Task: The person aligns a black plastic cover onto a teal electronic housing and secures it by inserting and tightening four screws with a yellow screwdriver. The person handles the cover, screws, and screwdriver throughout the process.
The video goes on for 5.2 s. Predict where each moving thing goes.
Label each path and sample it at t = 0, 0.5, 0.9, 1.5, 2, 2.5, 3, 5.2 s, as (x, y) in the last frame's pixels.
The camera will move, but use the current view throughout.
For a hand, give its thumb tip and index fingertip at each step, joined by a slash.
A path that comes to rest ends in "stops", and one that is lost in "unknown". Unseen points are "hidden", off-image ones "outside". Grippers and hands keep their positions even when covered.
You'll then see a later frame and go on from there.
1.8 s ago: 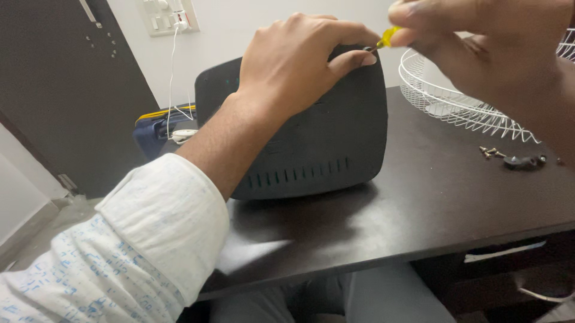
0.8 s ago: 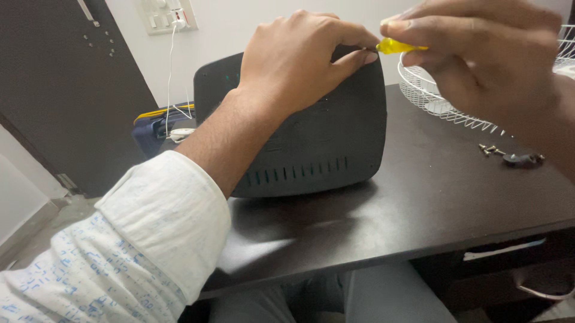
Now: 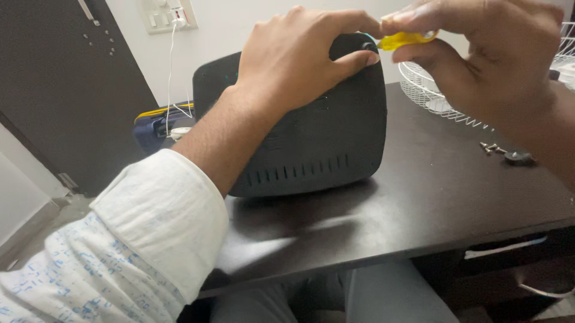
yellow screwdriver: (401, 39) (404, 49) (400, 55) (402, 40) (394, 48) (403, 41) (406, 45) (404, 147)
left hand: (374, 60)/(374, 29) (374, 57)/(370, 41) (373, 62)/(371, 46) (370, 60)/(370, 29) (371, 59)/(368, 44) (370, 56)/(364, 39) (363, 57)/(362, 44) unknown
right hand: (400, 60)/(412, 30) (394, 74)/(400, 42) (384, 86)/(420, 39) (398, 62)/(408, 34) (397, 77)/(415, 38) (417, 49)/(420, 33) (404, 68)/(435, 38) (510, 131)/(505, 123)

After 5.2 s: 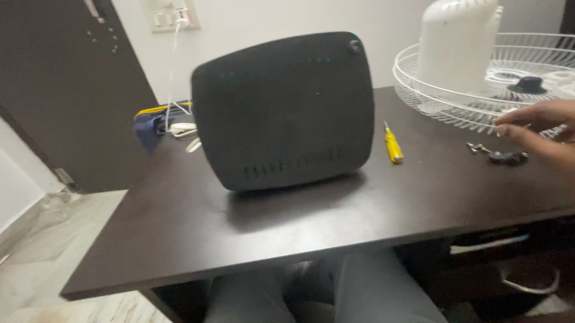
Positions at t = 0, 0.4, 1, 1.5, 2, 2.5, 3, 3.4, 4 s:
fan base with black cover: (286, 112) (286, 112) (272, 114) (273, 114) (279, 117) stops
screw with black rubber foot: hidden hidden (484, 159) (478, 157) (386, 127) (316, 153) (304, 155) (330, 153) (370, 157)
right hand: (494, 131)/(490, 123) (528, 171)/(530, 158) (484, 169)/(490, 157) (479, 170)/(488, 159) (395, 135)/(392, 134) (320, 150)/(312, 157) (304, 162)/(307, 161) (335, 154)/(332, 154) (374, 158)/(370, 154)

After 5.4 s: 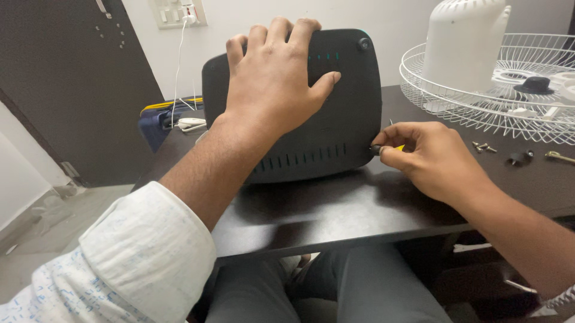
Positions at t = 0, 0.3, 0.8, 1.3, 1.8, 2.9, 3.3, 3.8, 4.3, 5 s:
yellow screwdriver: (399, 147) (399, 147) (399, 147) (399, 147) (399, 147) (399, 147) (407, 138) (417, 146) (436, 155) (435, 154)
left hand: (329, 79)/(312, 26) (330, 79)/(312, 26) (335, 83)/(315, 28) (330, 83)/(311, 26) (325, 84)/(308, 24) (372, 153)/(370, 143) (369, 156)/(366, 140) stops
right hand: (379, 154)/(379, 149) (377, 159)/(378, 153) (371, 155)/(383, 134) (371, 151)/(382, 113) (370, 146)/(375, 113) (383, 143)/(393, 126) (393, 155)/(407, 144) (420, 158)/(418, 151) (425, 173)/(415, 157) (416, 170)/(414, 153)

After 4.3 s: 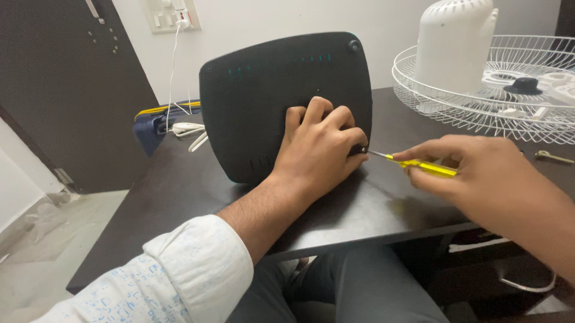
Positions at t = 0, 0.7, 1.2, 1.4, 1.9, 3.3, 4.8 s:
yellow screwdriver: (420, 165) (417, 165) (410, 165) (408, 168) (402, 166) (413, 164) (415, 157)
left hand: (363, 160)/(358, 148) (365, 160)/(357, 148) (364, 166)/(361, 144) (355, 153)/(353, 105) (303, 62)/(262, 43) (311, 65)/(266, 56) (361, 155)/(364, 143)
right hand: (416, 179)/(407, 162) (408, 175)/(405, 159) (406, 177)/(409, 155) (407, 180)/(409, 156) (406, 171)/(412, 159) (412, 173)/(427, 154) (407, 174)/(415, 153)

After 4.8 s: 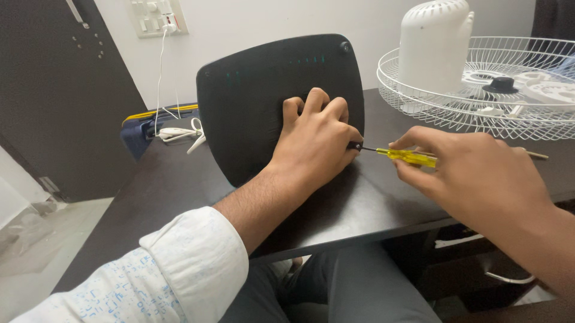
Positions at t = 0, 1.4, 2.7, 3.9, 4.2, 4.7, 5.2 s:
yellow screwdriver: (406, 156) (406, 154) (401, 156) (389, 149) (398, 153) (388, 150) (387, 146)
left hand: (353, 155)/(355, 143) (354, 152)/(354, 145) (290, 54)/(259, 30) (289, 58)/(249, 50) stops
right hand: (398, 172)/(405, 151) (395, 166)/(397, 150) (396, 167)/(411, 157) (402, 151)/(422, 152) (396, 158)/(416, 151) (396, 152)/(414, 152) (396, 154)/(411, 153)

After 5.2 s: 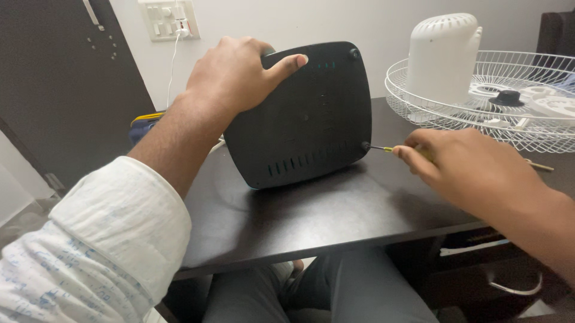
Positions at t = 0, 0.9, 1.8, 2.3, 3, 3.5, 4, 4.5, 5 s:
fan base with black cover: (296, 116) (298, 114) (286, 113) (281, 112) (283, 110) (285, 110) (291, 110) (289, 111) (287, 113)
yellow screwdriver: (395, 150) (394, 157) (414, 164) (419, 173) (410, 173) (403, 172) (402, 165) (382, 150) (389, 153)
left hand: (303, 63)/(264, 54) (300, 66)/(265, 51) (361, 165)/(360, 139) (360, 166)/(359, 153) (360, 168)/(358, 154) (369, 169)/(369, 144) (300, 51)/(276, 3) (287, 55)/(270, 51) (287, 58)/(268, 51)
right hand: (404, 158)/(419, 158) (402, 160)/(409, 161) (414, 176)/(410, 159) (404, 178)/(410, 168) (398, 176)/(414, 172) (395, 176)/(404, 164) (399, 175)/(412, 155) (390, 161)/(390, 151) (382, 162)/(389, 154)

